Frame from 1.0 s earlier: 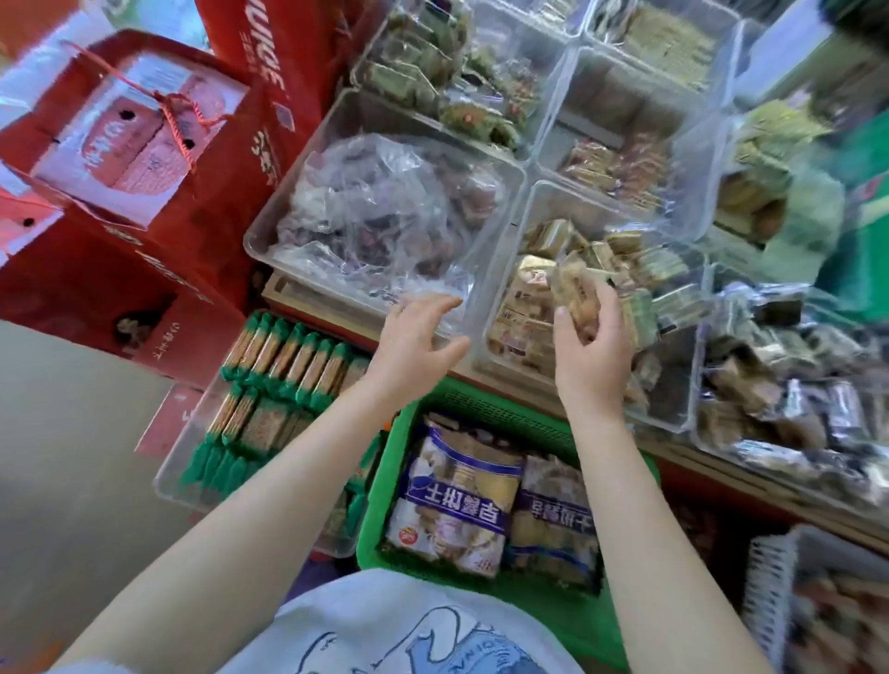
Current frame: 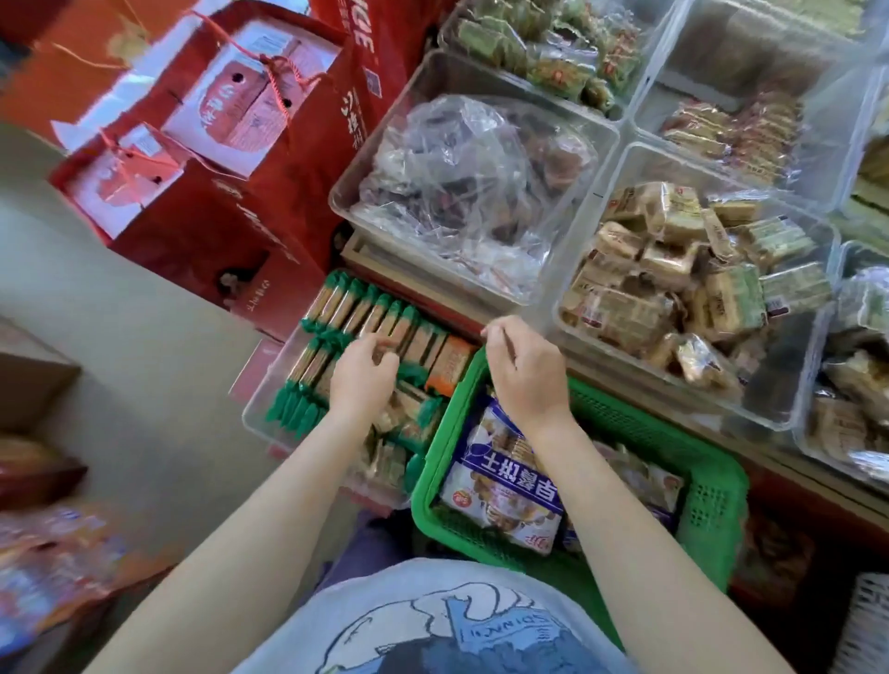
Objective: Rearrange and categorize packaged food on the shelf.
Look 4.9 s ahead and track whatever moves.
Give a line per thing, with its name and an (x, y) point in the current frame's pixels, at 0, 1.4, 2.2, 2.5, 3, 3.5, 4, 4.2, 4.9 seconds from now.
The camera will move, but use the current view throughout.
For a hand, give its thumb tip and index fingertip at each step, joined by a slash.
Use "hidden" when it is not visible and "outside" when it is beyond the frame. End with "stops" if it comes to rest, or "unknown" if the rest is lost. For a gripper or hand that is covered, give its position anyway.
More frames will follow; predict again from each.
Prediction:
golden wrapped biscuit pack: hidden (745, 321) (763, 369) stops
beige biscuit pack with red logo: hidden hidden hidden (387, 462) (378, 456) (505, 356) (663, 257) (669, 253) (669, 253)
left hand: (389, 350)/(392, 339) (620, 341)/(621, 288) (443, 363)/(450, 355) (374, 444)/(369, 439) (365, 463)/(356, 438) (482, 352)/(489, 336) (580, 317)/(565, 269) (586, 318)/(568, 270) (372, 415)/(352, 395)
right hand: (498, 328)/(487, 347) (759, 352)/(774, 331) (570, 390)/(552, 396) (470, 433)/(457, 444) (449, 426)/(436, 434) (498, 358)/(496, 348) (648, 309)/(663, 261) (628, 324)/(652, 277) (455, 409)/(443, 418)

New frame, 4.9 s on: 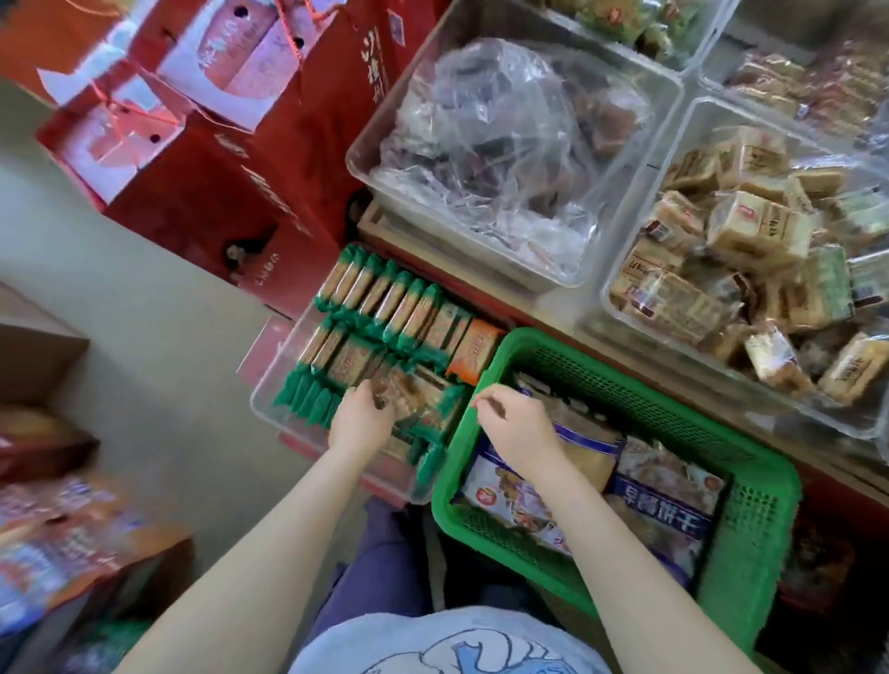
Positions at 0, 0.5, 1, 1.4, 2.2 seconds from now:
tan wrapped biscuit pack: (399, 392) (396, 384) (589, 331) (747, 282) (750, 286)
left hand: (391, 402)/(369, 380) (413, 397)/(370, 371) (604, 370)/(587, 325) (642, 352)/(647, 290) (639, 347)/(647, 295)
right hand: (483, 400)/(470, 409) (454, 389)/(442, 398) (593, 348)/(614, 317) (747, 320)/(778, 291) (760, 338)/(776, 289)

